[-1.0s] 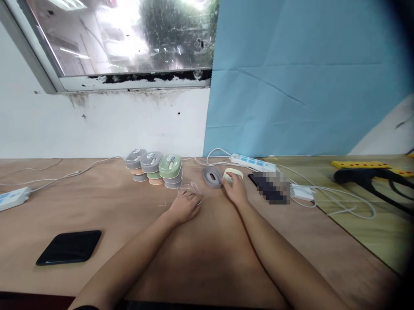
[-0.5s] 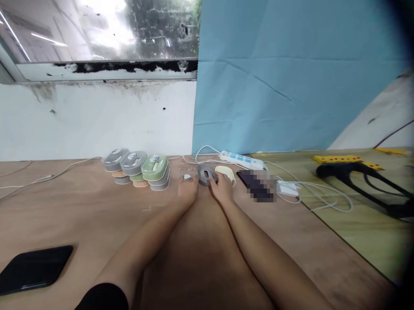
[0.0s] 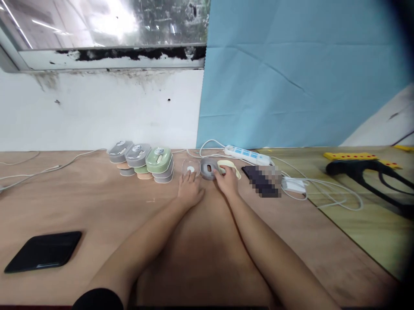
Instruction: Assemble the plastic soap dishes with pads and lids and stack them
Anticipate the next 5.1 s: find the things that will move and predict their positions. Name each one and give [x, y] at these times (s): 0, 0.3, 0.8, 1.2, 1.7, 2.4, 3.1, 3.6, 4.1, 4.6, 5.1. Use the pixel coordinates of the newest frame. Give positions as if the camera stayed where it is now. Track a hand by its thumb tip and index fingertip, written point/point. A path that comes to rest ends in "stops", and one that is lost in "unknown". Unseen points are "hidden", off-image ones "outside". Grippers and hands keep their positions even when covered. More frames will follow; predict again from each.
green soap dish: [159, 160] [159, 160] [159, 160] [159, 160] [159, 161] [177, 193] [173, 197] [178, 204] [180, 204] stops
clear plastic lid: [159, 156] [159, 156] [159, 156] [159, 156] [159, 155] [178, 184] [177, 187] [193, 174] [189, 169] stops
left hand: [203, 188]/[201, 175] [200, 192]/[196, 179] [201, 192]/[195, 182] [193, 181]/[193, 175] [169, 170]/[154, 159] [169, 206]/[162, 182] [170, 204]/[164, 176] [176, 215]/[173, 182] [178, 218]/[178, 190] [179, 219]/[179, 193] [180, 220]/[181, 194]
right hand: [215, 170]/[219, 166] [213, 171]/[217, 167] [209, 173]/[212, 168] [196, 179]/[195, 171] [193, 182]/[192, 178] [190, 198]/[190, 174] [187, 201]/[186, 186] [206, 172]/[203, 175] [194, 170]/[197, 163] [190, 175]/[190, 168] [186, 174]/[185, 174]

